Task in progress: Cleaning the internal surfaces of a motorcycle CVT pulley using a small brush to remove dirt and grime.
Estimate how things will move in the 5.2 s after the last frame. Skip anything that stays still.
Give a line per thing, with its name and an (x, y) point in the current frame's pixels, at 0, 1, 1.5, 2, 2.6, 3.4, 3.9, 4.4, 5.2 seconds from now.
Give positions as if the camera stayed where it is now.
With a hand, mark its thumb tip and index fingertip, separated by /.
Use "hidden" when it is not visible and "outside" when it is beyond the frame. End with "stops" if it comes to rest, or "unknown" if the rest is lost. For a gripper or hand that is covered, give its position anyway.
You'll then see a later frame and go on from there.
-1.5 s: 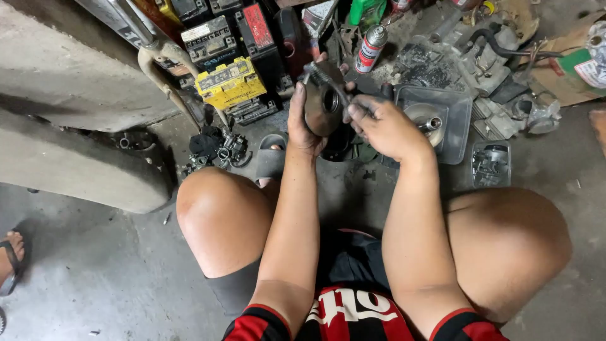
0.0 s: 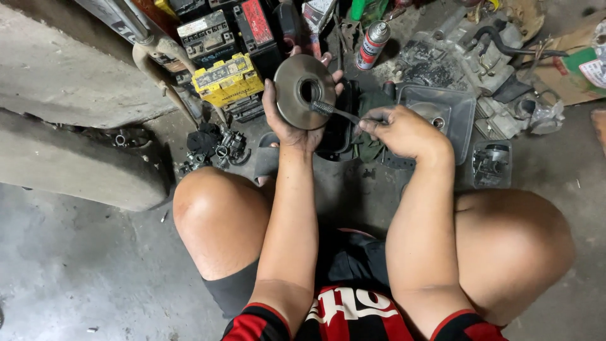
round metal CVT pulley half: (304, 92) (289, 91) (291, 91) (283, 91) (299, 88) (317, 90) (318, 91) (318, 92) (324, 98)
small dark cleaning brush: (350, 117) (340, 105) (339, 109) (354, 100) (339, 116) (358, 93) (355, 94) (360, 90) (345, 90)
left hand: (269, 83)/(299, 48) (251, 89)/(269, 54) (254, 89)/(273, 53) (246, 92)/(259, 59) (260, 91)/(281, 51) (276, 79)/(311, 48) (283, 77)/(317, 50) (285, 76)/(314, 51) (300, 87)/(323, 59)
right hand: (366, 126)/(363, 133) (353, 114)/(356, 109) (348, 115)/(351, 110) (370, 114)/(364, 124) (350, 127)/(348, 134) (366, 105)/(368, 99) (365, 105)/(360, 107) (370, 101)/(366, 104) (352, 99)/(354, 93)

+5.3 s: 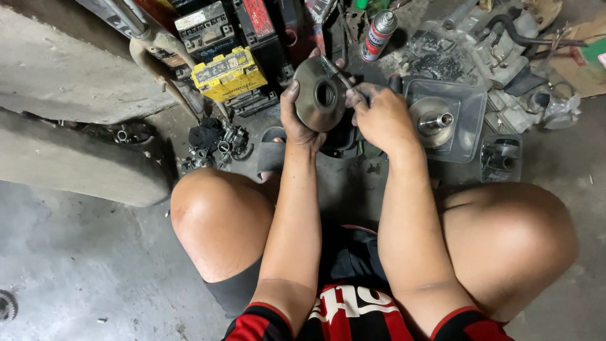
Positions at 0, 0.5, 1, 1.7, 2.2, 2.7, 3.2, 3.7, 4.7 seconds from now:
round metal CVT pulley half: (320, 94) (312, 91) (301, 86) (296, 84) (297, 83) (300, 83) (297, 85) (302, 85) (318, 84)
small dark cleaning brush: (347, 85) (350, 85) (352, 102) (342, 109) (345, 104) (335, 110) (340, 109) (358, 99) (333, 116)
left hand: (296, 84)/(316, 49) (278, 75)/(300, 56) (268, 79)/(288, 49) (256, 81)/(280, 48) (258, 80)/(285, 42) (257, 84)/(278, 51) (260, 86)/(277, 53) (260, 83)/(280, 46) (278, 76)/(312, 39)
right hand: (355, 96)/(351, 105) (356, 96)/(355, 104) (356, 113)/(359, 133) (353, 114)/(354, 108) (358, 106)/(357, 105) (350, 117)/(348, 128) (350, 110)/(349, 113) (367, 101)/(366, 117) (345, 120)/(346, 130)

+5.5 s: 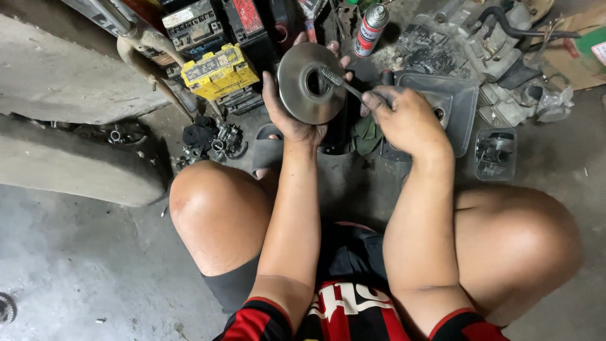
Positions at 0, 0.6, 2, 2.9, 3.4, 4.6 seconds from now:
small dark cleaning brush: (355, 92) (365, 93) (364, 100) (364, 97) (365, 100) (355, 75)
left hand: (267, 73)/(307, 35) (291, 74)/(313, 35) (303, 75)/(314, 38) (301, 73)/(322, 40) (283, 72)/(313, 38) (274, 72)/(314, 33)
right hand: (369, 101)/(369, 113) (379, 98)/(383, 98) (378, 102)/(390, 97) (377, 100)/(387, 95) (381, 104)/(384, 112) (368, 84)/(370, 96)

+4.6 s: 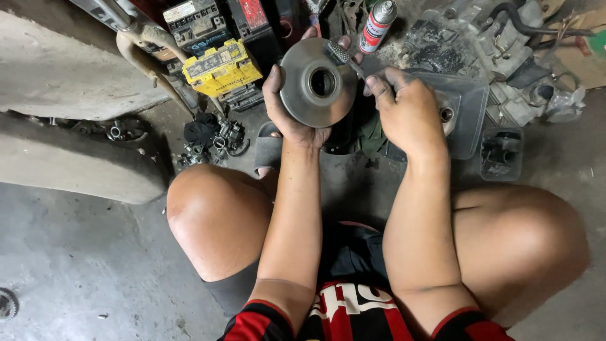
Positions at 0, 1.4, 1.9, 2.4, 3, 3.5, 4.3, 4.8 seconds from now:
round metal CVT pulley half: (318, 82) (310, 82) (308, 83) (299, 82) (297, 80) (307, 78) (317, 82) (329, 85)
small dark cleaning brush: (359, 72) (357, 81) (368, 86) (350, 119) (360, 98) (355, 105) (374, 90) (375, 80)
left hand: (275, 69)/(317, 28) (273, 76)/(299, 35) (269, 71)/(303, 33) (255, 77)/(285, 39) (256, 77)/(281, 36) (262, 70)/(303, 29) (271, 68)/(319, 32) (290, 66)/(331, 38)
right hand: (372, 81)/(375, 94) (370, 91)/(366, 97) (382, 91)/(374, 101) (363, 114)/(362, 122) (372, 103)/(371, 105) (366, 107)/(365, 118) (386, 98)/(382, 105) (387, 88)/(387, 101)

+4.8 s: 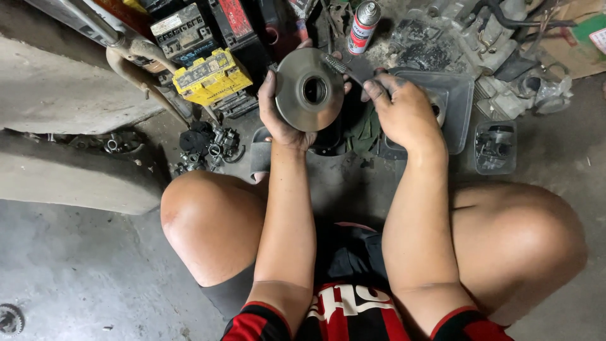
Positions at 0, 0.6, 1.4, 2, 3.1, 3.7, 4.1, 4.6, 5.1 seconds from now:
round metal CVT pulley half: (310, 89) (305, 87) (302, 90) (306, 93) (298, 88) (290, 86) (274, 88) (273, 84) (310, 90)
small dark cleaning brush: (357, 81) (352, 81) (345, 80) (339, 85) (341, 81) (338, 76) (308, 121) (340, 86) (332, 77)
left hand: (269, 73)/(308, 42) (267, 78)/(297, 41) (267, 82)/(295, 41) (270, 86)/(302, 45) (266, 90)/(277, 43) (245, 90)/(260, 47) (227, 99)/(246, 53) (226, 92)/(247, 49) (264, 65)/(309, 54)
right hand: (369, 87)/(371, 100) (363, 87)/(362, 99) (357, 85)/(353, 94) (351, 93)/(348, 97) (349, 84)/(351, 110) (351, 83)/(351, 103) (324, 120)/(323, 145) (354, 93)/(358, 112) (325, 135)/(339, 98)

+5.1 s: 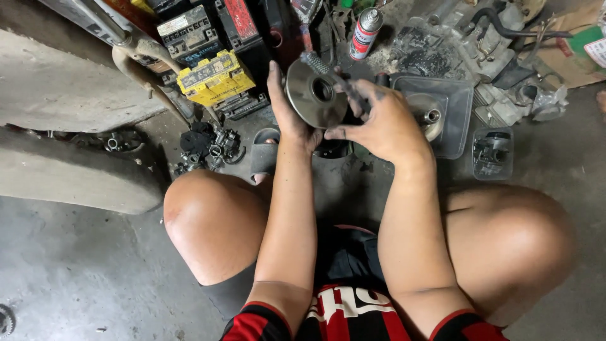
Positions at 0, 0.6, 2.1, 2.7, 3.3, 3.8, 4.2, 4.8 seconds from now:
round metal CVT pulley half: (316, 93) (330, 97) (314, 74) (325, 87) (286, 84) (290, 83) (275, 83) (292, 84)
small dark cleaning brush: (338, 81) (345, 78) (379, 74) (356, 92) (338, 105) (341, 107) (357, 88) (336, 110)
left hand: (271, 67)/(316, 57) (293, 66)/(319, 62) (303, 89)/(307, 55) (334, 111)/(303, 47) (259, 80)/(270, 38) (259, 81)/(276, 45) (229, 90)/(254, 48) (254, 85)/(268, 44)
right hand: (330, 137)/(344, 102) (338, 138)/(351, 97) (397, 91)/(394, 87) (358, 116)/(360, 111) (355, 114)/(354, 110) (351, 113)/(356, 106) (371, 98)/(372, 106) (352, 118)/(351, 122)

